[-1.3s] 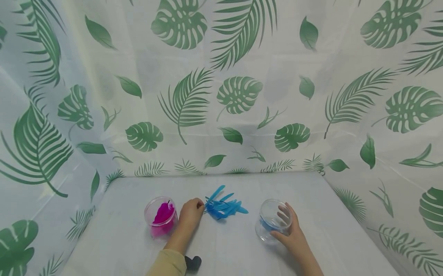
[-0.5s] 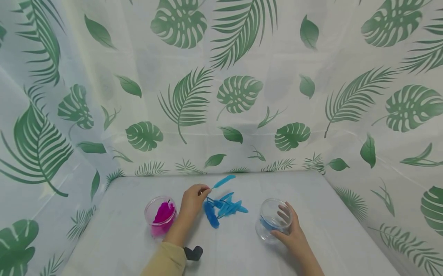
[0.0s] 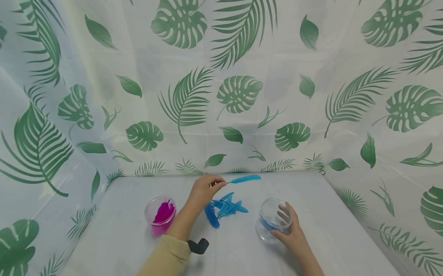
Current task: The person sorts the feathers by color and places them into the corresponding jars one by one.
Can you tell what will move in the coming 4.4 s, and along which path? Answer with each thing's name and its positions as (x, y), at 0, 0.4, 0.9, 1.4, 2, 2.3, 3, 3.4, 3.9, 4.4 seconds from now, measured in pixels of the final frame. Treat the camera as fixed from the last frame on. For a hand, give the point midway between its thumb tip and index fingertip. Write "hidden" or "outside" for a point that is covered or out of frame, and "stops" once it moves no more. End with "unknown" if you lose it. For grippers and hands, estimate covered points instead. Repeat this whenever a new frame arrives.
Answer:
light blue feather: (244, 179) (268, 198) (278, 217) (271, 218) stops
broad blue feather: (211, 215) (211, 215) (211, 215) (211, 215) (211, 215) (211, 215) (210, 214) (215, 211) (226, 194) (253, 191)
left hand: (233, 183) (257, 194) (272, 210) (269, 200) (214, 189) (216, 195) (213, 193) (215, 190) (226, 174) (246, 175)

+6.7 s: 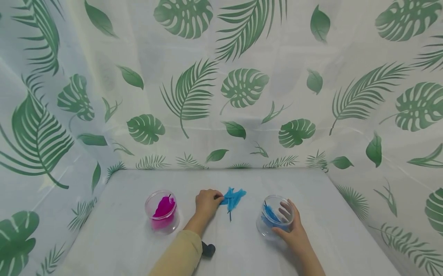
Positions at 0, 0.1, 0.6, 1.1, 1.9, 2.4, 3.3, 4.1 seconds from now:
small blue feather: (229, 198) (229, 197) (230, 195) (228, 180) (265, 182) (274, 207) (271, 212) (271, 212)
left hand: (231, 197) (230, 197) (229, 195) (226, 185) (257, 180) (271, 199) (266, 190) (236, 214)

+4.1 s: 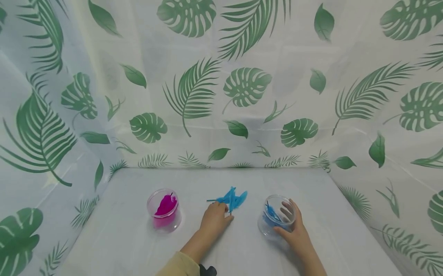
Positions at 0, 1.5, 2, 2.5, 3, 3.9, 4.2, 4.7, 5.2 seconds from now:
bright blue feather: (231, 199) (240, 209) (244, 184) (264, 185) (274, 204) (278, 215) (278, 215) (274, 215) (274, 215)
left hand: (237, 214) (235, 213) (236, 189) (251, 181) (265, 195) (277, 207) (280, 208) (280, 202) (243, 179)

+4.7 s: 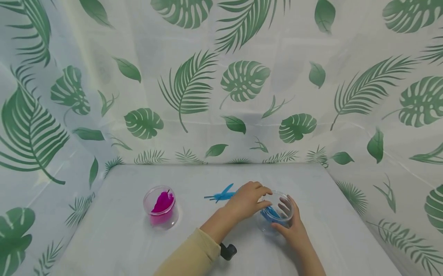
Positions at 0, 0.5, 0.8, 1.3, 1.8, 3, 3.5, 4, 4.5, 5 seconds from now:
slender blue feather: (225, 191) (225, 191) (225, 191) (225, 191) (225, 191) (228, 189) (233, 181) (244, 172) (253, 174) (262, 184)
left hand: (278, 198) (241, 176) (225, 181) (227, 198) (226, 200) (223, 198) (228, 189) (237, 181) (243, 181) (252, 187)

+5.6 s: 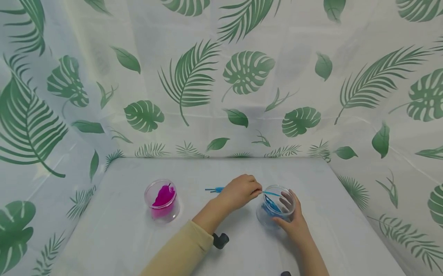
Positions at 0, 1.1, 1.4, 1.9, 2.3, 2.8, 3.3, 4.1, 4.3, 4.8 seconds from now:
slender blue feather: (273, 195) (277, 204) (273, 204) hidden hidden hidden hidden hidden hidden hidden
blue feather: (226, 189) (226, 189) (226, 189) (226, 189) (226, 189) (225, 188) (225, 188) (228, 176) (237, 172) (251, 171)
left hand: (268, 192) (277, 198) (267, 186) (222, 175) (216, 186) (216, 190) (216, 188) (218, 178) (225, 173) (236, 168)

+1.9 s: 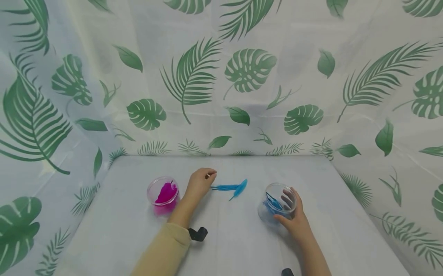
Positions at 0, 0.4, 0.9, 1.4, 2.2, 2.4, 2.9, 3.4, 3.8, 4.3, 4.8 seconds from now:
blue feather: (226, 187) (226, 187) (226, 186) (227, 186) (230, 174) (239, 170) (252, 169) (266, 182) (272, 194) (278, 202) (275, 202)
left hand: (224, 173) (218, 184) (218, 187) (218, 186) (220, 176) (226, 171) (238, 166) (255, 174) (265, 181) (277, 192) (274, 186)

